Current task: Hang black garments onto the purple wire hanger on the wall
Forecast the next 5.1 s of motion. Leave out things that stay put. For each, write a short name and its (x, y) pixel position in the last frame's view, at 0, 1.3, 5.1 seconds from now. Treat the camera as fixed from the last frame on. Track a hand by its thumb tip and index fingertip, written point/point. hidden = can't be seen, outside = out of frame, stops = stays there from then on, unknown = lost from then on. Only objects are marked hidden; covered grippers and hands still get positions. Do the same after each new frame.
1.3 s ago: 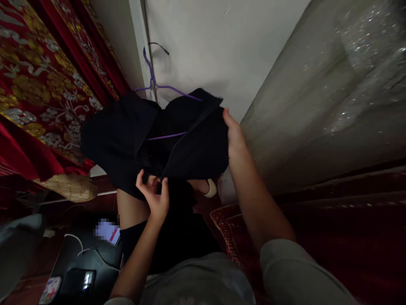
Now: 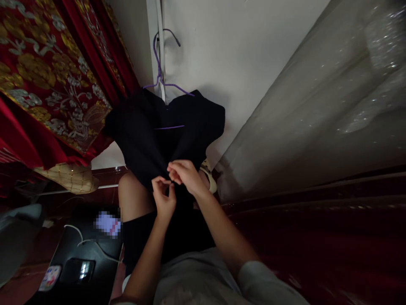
black garment: (166, 148) (165, 152) (161, 184)
purple wire hanger: (160, 88) (160, 88) (137, 130)
right hand: (169, 161)/(170, 169) (180, 167)/(180, 176) (172, 157)/(170, 119)

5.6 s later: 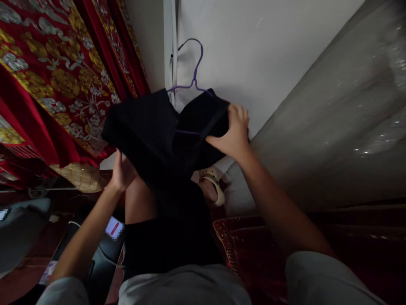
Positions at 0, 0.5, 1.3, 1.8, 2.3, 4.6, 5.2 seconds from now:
black garment: (166, 152) (167, 160) (164, 159) (162, 159) (169, 162) (190, 175) (188, 170)
purple wire hanger: (193, 90) (180, 101) stops
right hand: (204, 136)/(217, 103) (196, 145)/(200, 123) (172, 177)/(173, 182) (182, 175)/(184, 180) (180, 177)/(180, 184) unknown

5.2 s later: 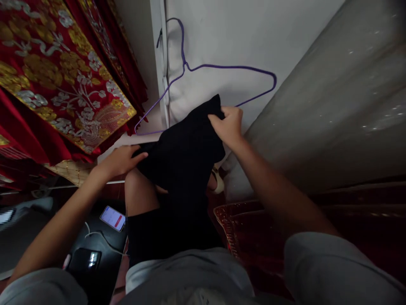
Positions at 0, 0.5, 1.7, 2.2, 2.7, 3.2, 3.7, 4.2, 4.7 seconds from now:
black garment: (185, 161) (189, 160) (195, 147) (193, 140) (193, 126) (156, 186) (174, 162) (175, 143) (169, 148)
purple wire hanger: (187, 76) (187, 76) (187, 76) (187, 76) (199, 30) (117, 144) (143, 118) (149, 104) (161, 76)
left hand: (147, 154)/(142, 158) (136, 138)/(132, 146) (135, 97)/(138, 98) (135, 98)/(132, 101) (152, 82)/(155, 75) (136, 150)/(144, 147) (123, 116)/(114, 91) (165, 161)/(170, 144) (172, 172)/(159, 162)
right hand: (209, 116)/(217, 122) (213, 119)/(228, 125) unknown

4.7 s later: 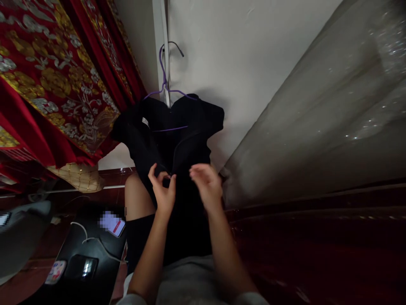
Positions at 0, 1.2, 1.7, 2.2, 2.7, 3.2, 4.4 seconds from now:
black garment: (170, 152) (172, 152) (176, 157) (176, 153) (173, 154) (177, 161) (173, 168)
left hand: (173, 176)/(160, 166) (182, 181)/(182, 180) (175, 150)/(176, 137) (170, 121)/(174, 120) (140, 102)/(141, 105) (146, 156)/(145, 164) (136, 170)/(135, 173)
right hand: (197, 167)/(197, 166) (177, 123)/(181, 131) (177, 114)/(178, 117) (171, 115)/(173, 124) (170, 134)/(170, 139) (177, 166)/(181, 168) (176, 132)/(173, 135)

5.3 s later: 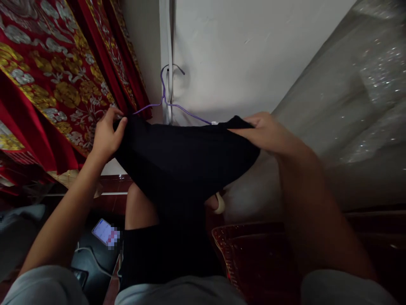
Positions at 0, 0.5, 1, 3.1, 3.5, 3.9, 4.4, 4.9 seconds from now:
black garment: (184, 169) (182, 166) (183, 161) (189, 153) (184, 162) (176, 163) (173, 160) (180, 160)
purple wire hanger: (164, 106) (164, 106) (164, 106) hidden hidden (178, 104) stops
left hand: (126, 120)/(126, 119) (121, 130)/(123, 128) (128, 147)/(130, 146) (170, 162)/(183, 151) (166, 168)/(169, 158) (161, 179)/(161, 170) (165, 185)/(158, 170) (179, 186)/(168, 172)

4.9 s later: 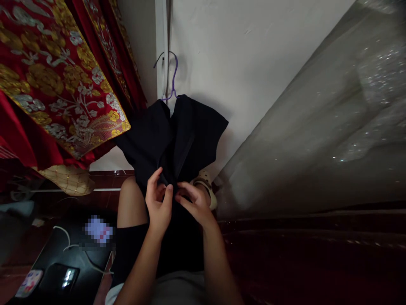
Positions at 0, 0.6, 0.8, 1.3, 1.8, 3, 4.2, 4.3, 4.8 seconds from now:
black garment: (173, 157) (174, 156) (173, 156) (168, 158) (170, 156) (176, 166) (172, 168) (170, 168) (169, 193)
left hand: (171, 184)/(160, 169) (175, 190)/(173, 180) (175, 191)/(173, 182) (172, 195)/(175, 198) (172, 191)/(175, 193) (179, 128)/(178, 118) (130, 144)/(128, 155) (142, 156)/(136, 163) (171, 154)/(170, 156)
right hand: (174, 194)/(173, 187) (180, 186)/(179, 188) (178, 185)/(178, 186) (181, 152)/(180, 155) (174, 188)/(173, 187) (190, 113)/(187, 118) (172, 166)/(172, 169) (172, 170)/(173, 171) (178, 146)/(174, 161)

